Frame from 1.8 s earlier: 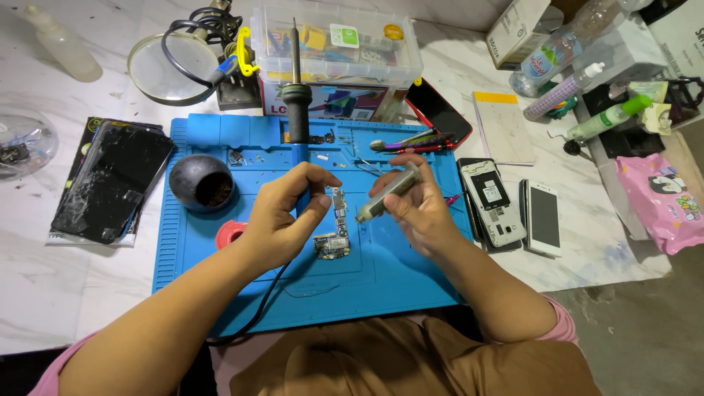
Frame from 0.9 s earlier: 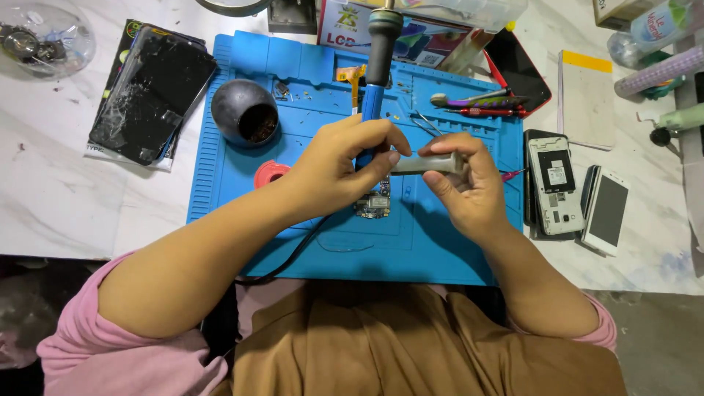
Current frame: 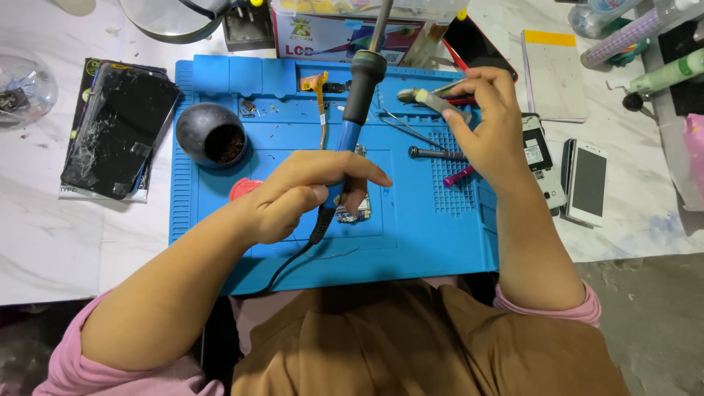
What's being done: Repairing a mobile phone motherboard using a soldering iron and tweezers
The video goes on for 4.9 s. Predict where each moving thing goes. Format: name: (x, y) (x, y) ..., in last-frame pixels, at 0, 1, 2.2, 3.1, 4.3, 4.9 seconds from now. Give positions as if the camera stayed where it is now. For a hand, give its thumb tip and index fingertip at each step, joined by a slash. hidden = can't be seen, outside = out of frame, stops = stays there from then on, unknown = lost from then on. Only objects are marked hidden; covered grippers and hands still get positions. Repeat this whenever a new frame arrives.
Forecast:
blue-handled soldering iron: (352, 124) (337, 109) (326, 114) (324, 120) (335, 121) (335, 123)
flux syringe tube: (440, 106) (429, 136) stops
curved metal tweezers: (412, 131) (455, 127) (442, 229) (383, 260) (363, 260) (366, 260)
left hand: (327, 186)/(383, 186) (338, 180)/(356, 122) (334, 177)/(355, 132) (341, 179)/(357, 136) (355, 187)/(364, 147) (354, 188)/(365, 149)
right hand: (449, 113)/(453, 96) (450, 113)/(452, 112) (440, 220)/(457, 218) (389, 253)/(399, 261) (361, 266)/(371, 254) (364, 271)/(371, 257)

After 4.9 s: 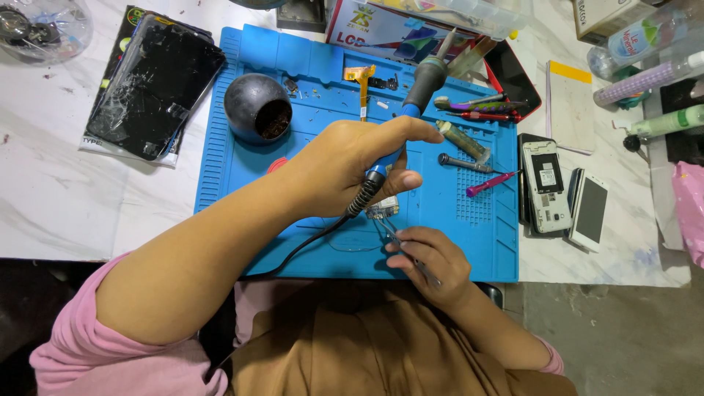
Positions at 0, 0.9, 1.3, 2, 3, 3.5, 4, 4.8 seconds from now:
curved metal tweezers: (408, 252) (418, 243) (419, 243) (429, 249) (407, 254) (413, 237) (412, 234) (415, 228)
right hand: (393, 264)/(401, 250) (410, 250)/(412, 241) (413, 250)/(414, 239) (413, 240)/(418, 239) (396, 259)/(409, 256) (410, 247)/(420, 243) (411, 242)/(419, 239) (423, 234)/(426, 233)

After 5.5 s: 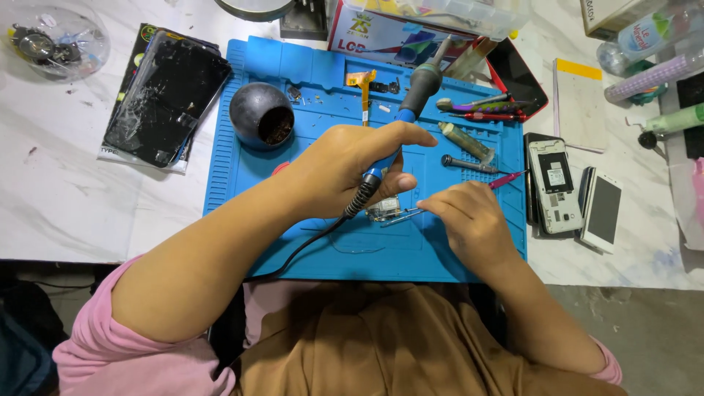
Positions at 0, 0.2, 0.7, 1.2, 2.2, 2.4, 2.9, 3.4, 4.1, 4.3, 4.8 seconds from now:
blue-handled soldering iron: (406, 114) (407, 113) (408, 116) (405, 114) (406, 139) (396, 141) (396, 107) (405, 97) (407, 108) (412, 122) (406, 152)
curved metal tweezers: (416, 212) (414, 208) (413, 208) (422, 210) (472, 201) (471, 203) (453, 208) (426, 223) (427, 228) (433, 225) (438, 229)
left hand: (415, 178)/(429, 145) (416, 179)/(429, 146) (416, 181)/(429, 148) (414, 180)/(429, 146) (410, 177)/(423, 130) (409, 172)/(421, 126) (393, 139)/(408, 100) (395, 126)/(413, 105) (411, 153)/(413, 155) (406, 173)/(410, 167) (380, 170)/(395, 180)
right hand: (442, 201)/(422, 206) (438, 200)/(420, 203) (432, 204)/(418, 203) (438, 210)/(431, 206) (483, 196)/(491, 194) (483, 197)/(488, 196) (465, 211)/(464, 209) (430, 235)/(424, 229) (432, 236)/(424, 231) (439, 228)/(431, 226) (454, 231)/(446, 229)

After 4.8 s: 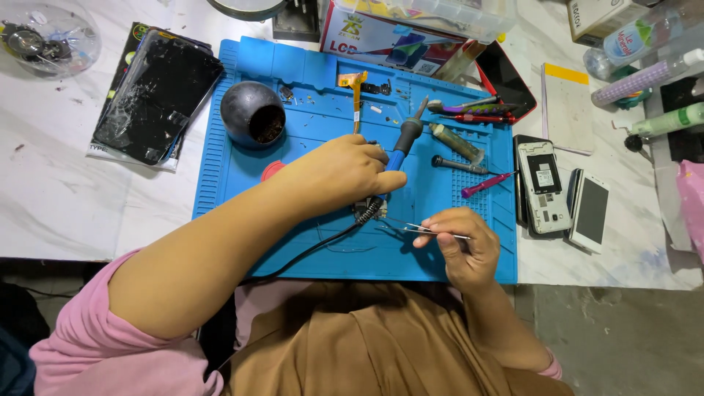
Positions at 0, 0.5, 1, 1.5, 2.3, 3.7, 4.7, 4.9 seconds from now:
blue-handled soldering iron: (398, 155) (402, 154) (404, 162) (403, 161) (405, 118) (409, 140) (412, 142) (414, 145)
curved metal tweezers: (429, 231) (435, 234) (485, 224) (496, 220) (462, 236) (458, 252) (547, 240) (546, 237)
phone motherboard: (372, 207) (371, 213) (376, 218) (379, 220) (443, 178) (445, 185) (448, 191) (448, 194)
left hand: (372, 174)/(387, 183) (377, 172)/(387, 184) (370, 194)/(389, 191) (361, 199)/(390, 195) (415, 187)/(407, 179) (418, 194)/(411, 197) stops
right hand: (444, 233)/(437, 231) (450, 237)/(441, 233) (527, 232)/(508, 231) (530, 228)/(516, 226) (438, 282)/(445, 269) (435, 290)/(438, 262) (566, 264)/(563, 257) (573, 259)/(572, 248)

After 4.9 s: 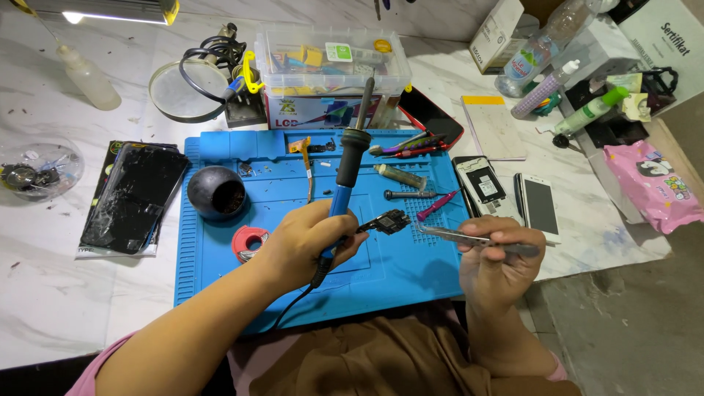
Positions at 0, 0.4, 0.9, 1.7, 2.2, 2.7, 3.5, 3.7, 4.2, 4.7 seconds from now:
blue-handled soldering iron: (343, 189) (355, 196) (351, 192) (346, 184) (345, 184) (345, 183) (345, 184) (344, 182) (338, 177) (335, 174)
curved metal tweezers: (475, 239) (456, 217) (440, 216) (448, 222) (453, 220) (451, 221) (450, 222) (452, 217) (461, 226) (471, 217)
phone motherboard: (386, 222) (390, 238) (388, 232) (384, 225) (384, 224) (383, 224) (384, 225) (384, 223) (383, 219) (379, 217)
left hand: (358, 231)/(351, 234) (363, 242)/(355, 242) (361, 240)/(356, 238) (359, 234)/(351, 230) (358, 232)/(350, 229) (358, 233)/(350, 229) (359, 233)/(351, 228) (358, 233)/(351, 229) (356, 228)/(345, 223) (354, 226)/(343, 220)
right hand: (498, 251)/(499, 243) (485, 190)/(472, 197) (463, 195)/(460, 208) (474, 210)/(473, 225) (480, 208)/(475, 222) (478, 209)/(474, 224) (478, 212)/(475, 225) (479, 207)/(476, 222) (491, 220)/(486, 230) (494, 214)/(493, 216)

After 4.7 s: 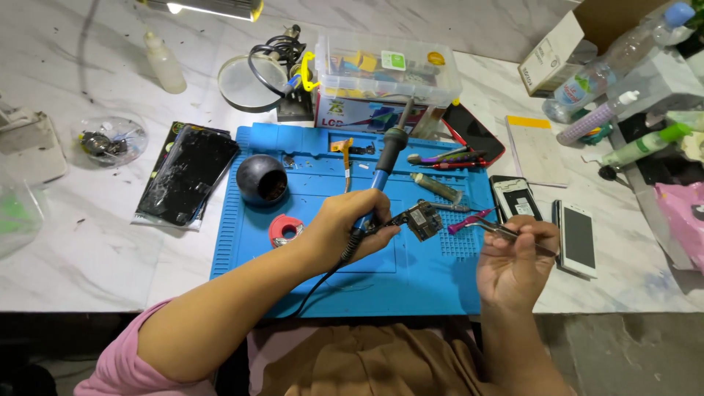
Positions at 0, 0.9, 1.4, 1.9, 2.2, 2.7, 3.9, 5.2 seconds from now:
curved metal tweezers: (508, 234) (483, 239) (487, 239) (486, 237) (484, 237) (496, 238) (483, 230) (459, 233)
right hand: (533, 234)/(531, 235) (500, 243)/(502, 244) (502, 240)/(502, 242) (502, 240)/(502, 240) (501, 239)/(501, 241) (512, 240)/(512, 240) (502, 225)/(496, 229) (490, 235)/(480, 232)

